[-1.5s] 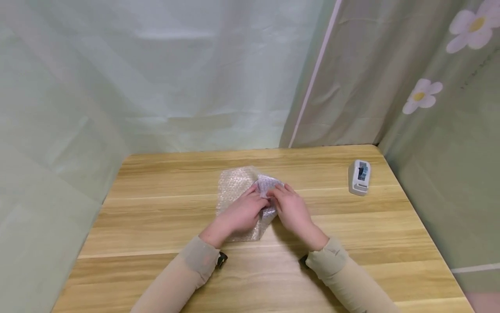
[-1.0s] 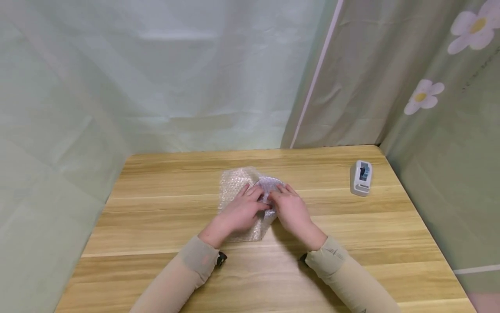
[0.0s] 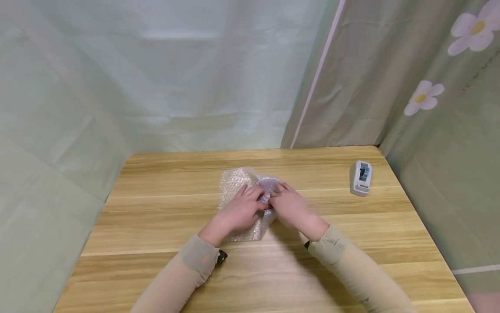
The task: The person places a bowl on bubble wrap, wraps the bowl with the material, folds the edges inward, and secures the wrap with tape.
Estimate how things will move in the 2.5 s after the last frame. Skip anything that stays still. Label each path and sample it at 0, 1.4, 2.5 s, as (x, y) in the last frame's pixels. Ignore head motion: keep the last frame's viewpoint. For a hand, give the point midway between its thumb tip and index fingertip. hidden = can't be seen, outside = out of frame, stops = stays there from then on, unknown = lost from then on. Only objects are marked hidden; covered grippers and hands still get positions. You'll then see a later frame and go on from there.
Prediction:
left hand: (255, 211) (252, 203) (219, 177)

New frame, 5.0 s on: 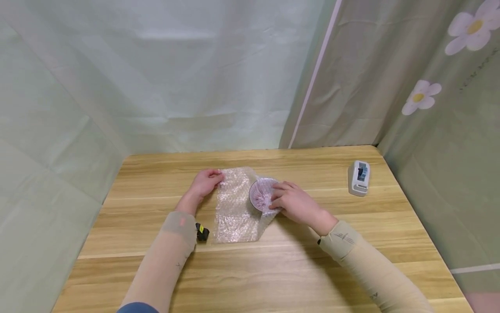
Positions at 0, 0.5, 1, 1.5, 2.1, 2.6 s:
left hand: (214, 176) (214, 175) (214, 175) (214, 174) (215, 170) (227, 167)

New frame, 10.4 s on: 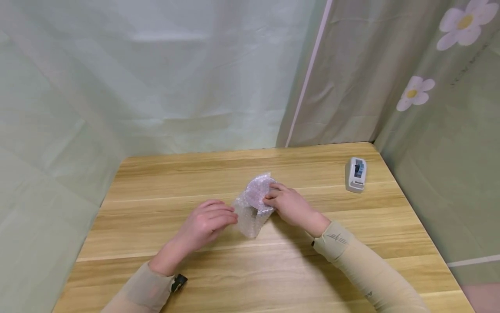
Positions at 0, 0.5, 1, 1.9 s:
left hand: (226, 222) (231, 207) (241, 189) (256, 182)

